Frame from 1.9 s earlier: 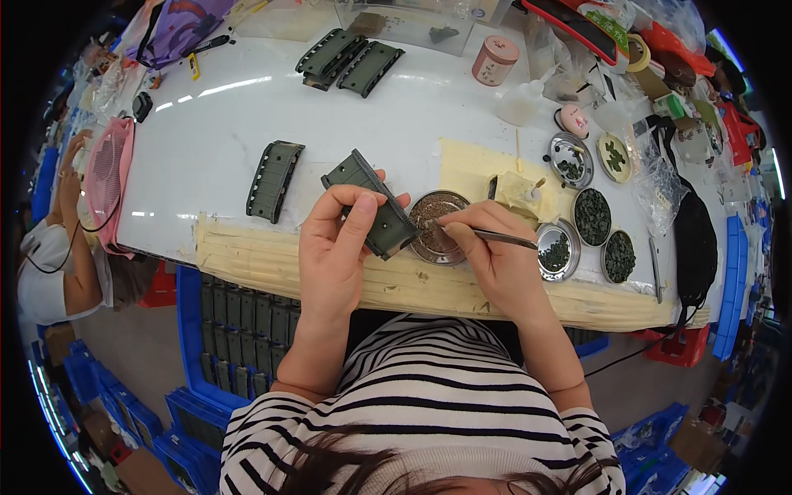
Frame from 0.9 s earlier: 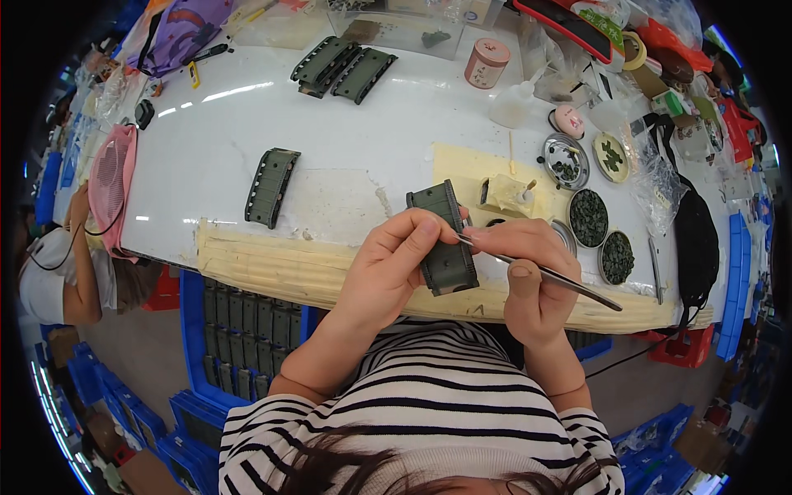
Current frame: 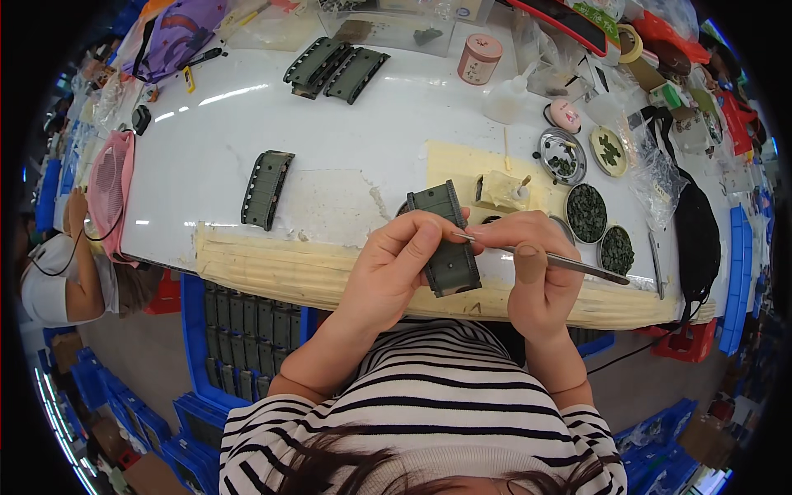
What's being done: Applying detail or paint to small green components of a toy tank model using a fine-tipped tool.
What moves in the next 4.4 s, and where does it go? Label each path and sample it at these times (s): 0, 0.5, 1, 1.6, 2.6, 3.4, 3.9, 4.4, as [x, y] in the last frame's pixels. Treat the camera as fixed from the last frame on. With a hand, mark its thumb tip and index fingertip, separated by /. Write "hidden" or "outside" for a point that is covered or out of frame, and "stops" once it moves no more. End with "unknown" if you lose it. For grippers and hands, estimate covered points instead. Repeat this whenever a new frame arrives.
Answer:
green toy tank hull: [444, 239] [407, 221] [396, 226] [417, 225] [421, 227] [442, 224] stops
metal tweezers: [544, 257] [553, 257] [543, 266] [534, 300] [524, 312] [515, 338] stops
left hand: [435, 225]/[456, 215] [405, 221]/[407, 177] [395, 218]/[395, 185] [403, 215]/[421, 192] [411, 216]/[428, 194] [432, 216]/[456, 184] stops
right hand: [512, 242]/[488, 234] [525, 238]/[516, 235] [514, 244]/[512, 239] [496, 289]/[476, 270] [473, 299]/[468, 273] [475, 327]/[471, 300] [472, 323]/[472, 298] [471, 319]/[471, 293]

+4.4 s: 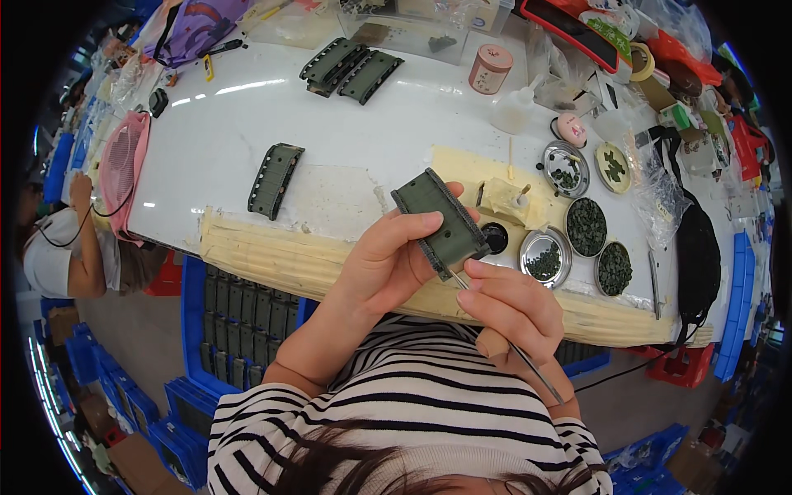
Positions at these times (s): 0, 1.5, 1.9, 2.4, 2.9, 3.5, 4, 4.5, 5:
green toy tank hull: [441, 224] [439, 219] [438, 219] [439, 220] [423, 198] [424, 194] [447, 230] [441, 235] [440, 237]
metal tweezers: [506, 337] [509, 334] [505, 333] [512, 333] [566, 326] [539, 336] [527, 337] [522, 338] [520, 338]
left hand: [429, 214]/[456, 188] [425, 212]/[445, 179] [422, 212]/[445, 179] [421, 212]/[447, 179] [352, 171]/[437, 176] [360, 166]/[438, 188] [379, 190]/[439, 208] [379, 197]/[433, 201] [372, 202]/[432, 202]
right hand: [462, 320]/[462, 292] [456, 330]/[470, 287] [457, 334]/[465, 289] [463, 326]/[469, 285] [551, 309]/[531, 294] [509, 357]/[500, 294] [473, 328]/[486, 287] [488, 301]/[485, 283] [485, 307]/[488, 287]

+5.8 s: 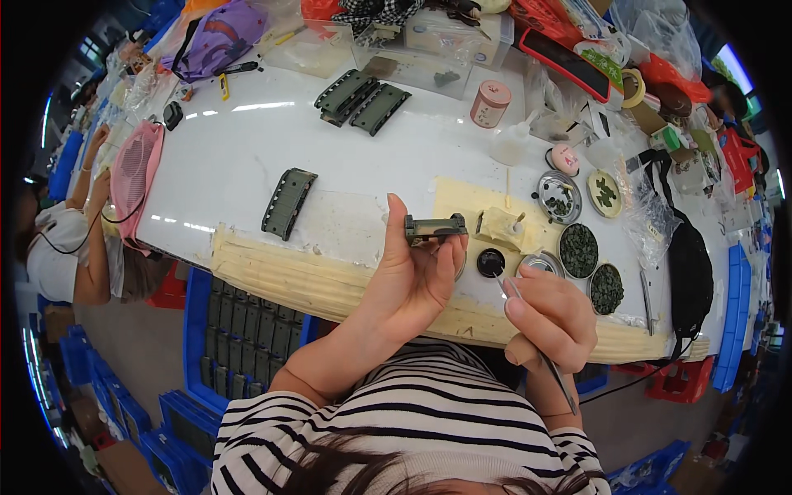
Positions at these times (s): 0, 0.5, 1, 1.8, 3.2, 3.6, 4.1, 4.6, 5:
green toy tank hull: [436, 228] [449, 256] [470, 347] [456, 288] [465, 292] [467, 294] [467, 298] [458, 288] [452, 279]
metal tweezers: [540, 343] [534, 310] [565, 330] [578, 282] [522, 339] [546, 333] [533, 340] [628, 301] [640, 311]
left hand: [381, 197]/[448, 220] [404, 247]/[430, 212] [456, 341]/[487, 311] [457, 287]/[464, 254] [461, 306]/[466, 272] [463, 306]/[467, 272] [466, 310]/[466, 276] [463, 297]/[464, 263] [457, 284]/[456, 251]
right hand: [489, 359]/[504, 304] [456, 322]/[517, 294] [543, 357]/[547, 314] [583, 260]/[586, 255] [511, 298]/[511, 268] [508, 291]/[513, 270] [507, 289]/[513, 273] [615, 271]/[620, 263] [627, 302]/[628, 295]

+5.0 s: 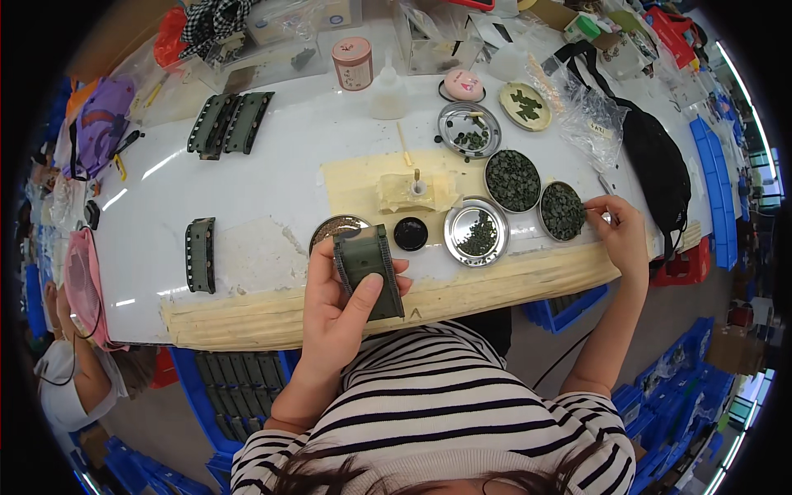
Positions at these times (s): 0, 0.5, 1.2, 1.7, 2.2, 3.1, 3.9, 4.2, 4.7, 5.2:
green toy tank hull: [368, 272] [368, 273] [369, 273] [378, 271] [364, 266] [386, 282] [388, 282] [387, 278] [380, 263] [372, 265]
metal tweezers: [611, 219] hidden hidden [495, 286] [468, 294] [443, 304] [447, 315] [465, 322] [503, 278] [501, 275]
right hand: [593, 214]/[592, 206] [595, 200]/[597, 197] [600, 195]/[598, 185] [421, 271]/[410, 256] [395, 285]/[391, 265] [402, 256]/[397, 235] [399, 275]/[394, 251] [406, 272]/[402, 248] [442, 239]/[444, 222] [446, 228]/[446, 209]

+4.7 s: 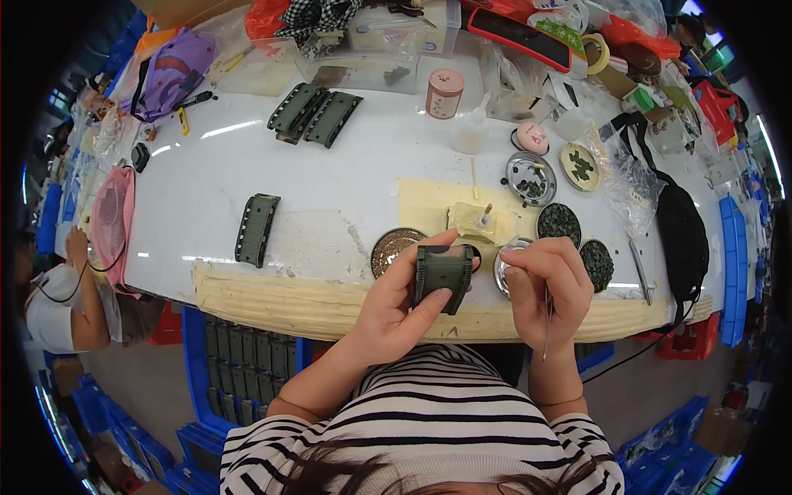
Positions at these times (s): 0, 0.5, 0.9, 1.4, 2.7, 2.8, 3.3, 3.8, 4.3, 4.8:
green toy tank hull: [442, 277] [434, 277] [422, 287] [424, 299] [431, 286] [429, 279] [424, 279] [431, 287] [429, 287] [420, 274]
metal tweezers: [546, 309] [543, 308] [516, 242] [575, 291] [558, 257] [559, 261] [564, 289] [530, 290] [552, 276] [513, 252]
wood-handled glue needle: [486, 210] [486, 210] [490, 209] [515, 234] [516, 213] [506, 211] [514, 243] [480, 259] [500, 243] [489, 211]
left hand: [446, 293]/[449, 234] [439, 293]/[444, 235] [391, 252]/[443, 248] [405, 256]/[451, 257] [398, 250]/[447, 235] [399, 248]/[438, 229] [424, 290]/[439, 241] [424, 300]/[452, 247] [423, 297]/[448, 245] [384, 260]/[435, 239]
right hand: [501, 268]/[509, 252] [504, 259]/[511, 243] [493, 215]/[499, 202] [521, 231]/[525, 217] [520, 216]/[522, 210] [511, 213]/[516, 206] [522, 239]/[524, 230] [485, 253]/[480, 249] [512, 235]/[504, 229] [496, 217]/[499, 200]

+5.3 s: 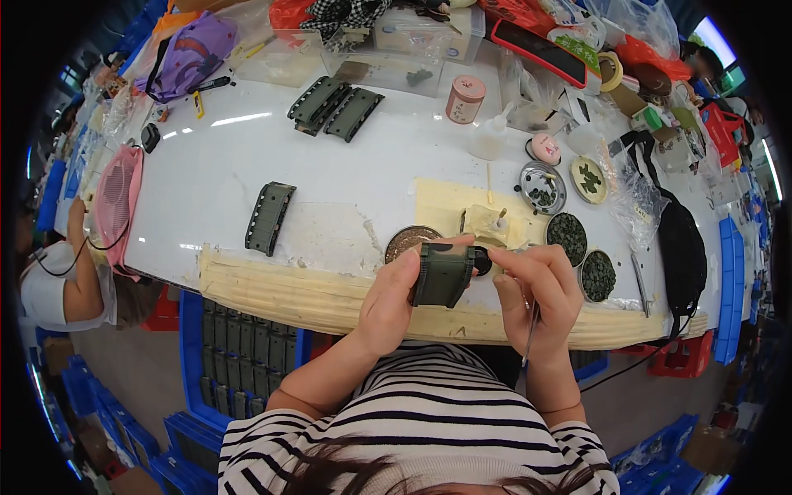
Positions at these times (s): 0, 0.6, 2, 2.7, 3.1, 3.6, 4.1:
green toy tank hull: [442, 275] [442, 279] [452, 291] [451, 294] [448, 288] [324, 238] [319, 230]
metal tweezers: [533, 322] [532, 324] [514, 321] [509, 325] [569, 316] [591, 296] [575, 300]
left hand: [409, 246]/[465, 241] [410, 253]/[466, 247] [427, 270]/[478, 267] [427, 274]/[474, 269] [414, 260]/[472, 260] [359, 255]/[330, 220] [330, 248]/[301, 202]
right hand: [491, 277]/[499, 250] [488, 285]/[495, 255] [467, 324]/[471, 286] [463, 321]/[465, 293] [533, 322]/[525, 283] [586, 292]/[564, 266] [552, 293]/[544, 271]

